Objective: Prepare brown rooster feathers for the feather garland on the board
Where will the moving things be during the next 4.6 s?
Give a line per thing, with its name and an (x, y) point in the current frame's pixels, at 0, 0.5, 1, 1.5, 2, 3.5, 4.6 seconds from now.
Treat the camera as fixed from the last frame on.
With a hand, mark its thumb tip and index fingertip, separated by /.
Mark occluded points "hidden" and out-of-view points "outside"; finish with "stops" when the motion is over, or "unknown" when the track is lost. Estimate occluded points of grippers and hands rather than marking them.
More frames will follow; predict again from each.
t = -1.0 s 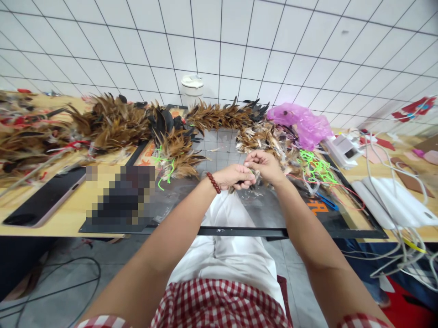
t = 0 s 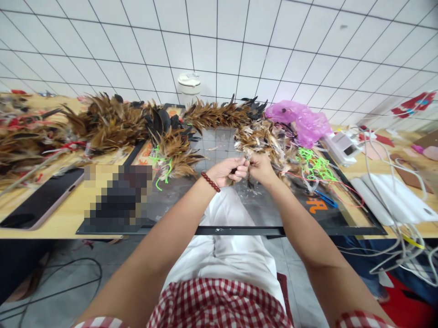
brown feather bundle with green cord: (238, 170) (244, 168) (236, 160) (232, 163) (242, 163) (242, 158) (241, 157)
left hand: (249, 160)/(247, 164) (244, 167)/(243, 173) (242, 151)/(241, 158) (238, 148)/(237, 152) (244, 160)/(239, 166) (245, 158)/(245, 158) (241, 154)/(242, 156)
right hand: (245, 164)/(244, 170) (248, 159)/(240, 159) (246, 154)/(242, 146) (243, 155)/(244, 158) (245, 153)/(248, 156) (248, 160)/(243, 161) (244, 155)/(243, 153)

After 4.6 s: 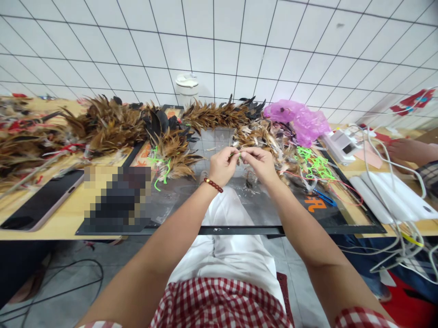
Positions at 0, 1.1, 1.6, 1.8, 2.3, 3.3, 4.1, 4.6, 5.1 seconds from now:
brown feather bundle with green cord: (238, 157) (241, 157) (239, 152) (239, 148) (237, 145) (236, 147) (173, 156) (175, 151) (175, 151)
left hand: (238, 154)/(239, 155) (227, 146)/(223, 149) (238, 148)/(228, 152) (237, 153)/(228, 153) (239, 157)/(229, 153) (244, 157)/(240, 157) (172, 165)/(168, 161) (196, 168)/(200, 167) (240, 155)/(238, 153)
right hand: (241, 154)/(240, 153) (246, 152)/(245, 156) (243, 156)/(243, 159) (244, 157)/(243, 159) (240, 157)/(240, 155) (246, 155)/(246, 158) (252, 147)/(251, 147) (260, 142)/(259, 141) (248, 177)/(245, 178)

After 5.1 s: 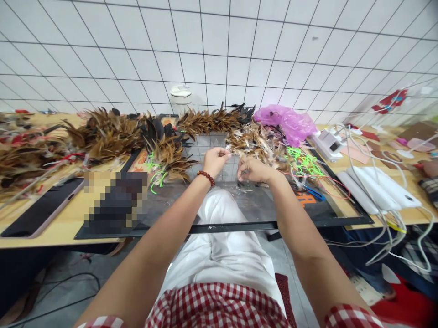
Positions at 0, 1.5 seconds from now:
right hand: (241, 177)/(238, 178) (236, 155)/(235, 152)

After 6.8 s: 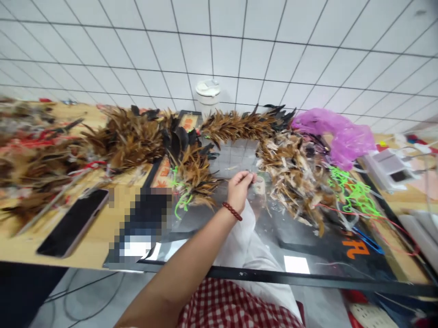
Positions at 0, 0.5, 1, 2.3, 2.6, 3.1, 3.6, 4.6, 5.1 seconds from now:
left hand: (251, 172)/(249, 176) (253, 174)/(252, 178) (253, 171)/(251, 173) (260, 174)/(256, 173) (262, 176)/(260, 176) (254, 165)/(251, 168) (249, 157)/(244, 159) (254, 159)/(250, 162) (258, 162)/(254, 163)

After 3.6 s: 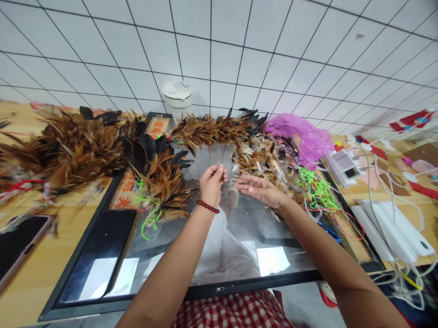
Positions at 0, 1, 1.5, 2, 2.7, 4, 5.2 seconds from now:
left hand: (226, 166)/(222, 167) (232, 168)/(229, 170) (235, 170)/(233, 171) (239, 175)/(238, 175) (240, 177)/(238, 179) (245, 180)/(243, 185) (253, 207)/(251, 208)
right hand: (249, 190)/(240, 178) (264, 183)/(258, 184) (241, 176)/(240, 178) (238, 178)/(238, 181) (243, 176)/(242, 172) (245, 177)/(242, 177) (222, 169)/(221, 171)

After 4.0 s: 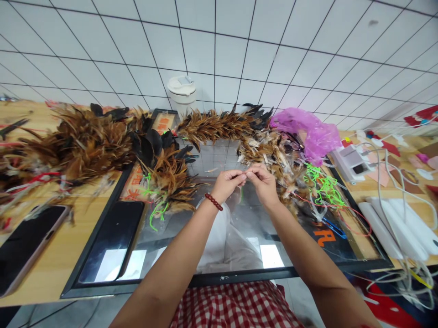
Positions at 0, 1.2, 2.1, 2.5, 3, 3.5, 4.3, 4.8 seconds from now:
left hand: (249, 175)/(246, 180) (256, 200)/(255, 202) (243, 169)/(242, 167) (240, 168)/(241, 171) (246, 172)/(245, 179) (247, 172)/(248, 173) (227, 162)/(227, 163) (237, 168)/(238, 167)
right hand: (248, 171)/(246, 172) (226, 164)/(225, 166) (242, 174)/(239, 174) (242, 173)/(240, 173) (247, 169)/(244, 168) (246, 170)/(245, 173) (240, 174)/(237, 172) (244, 168)/(244, 172)

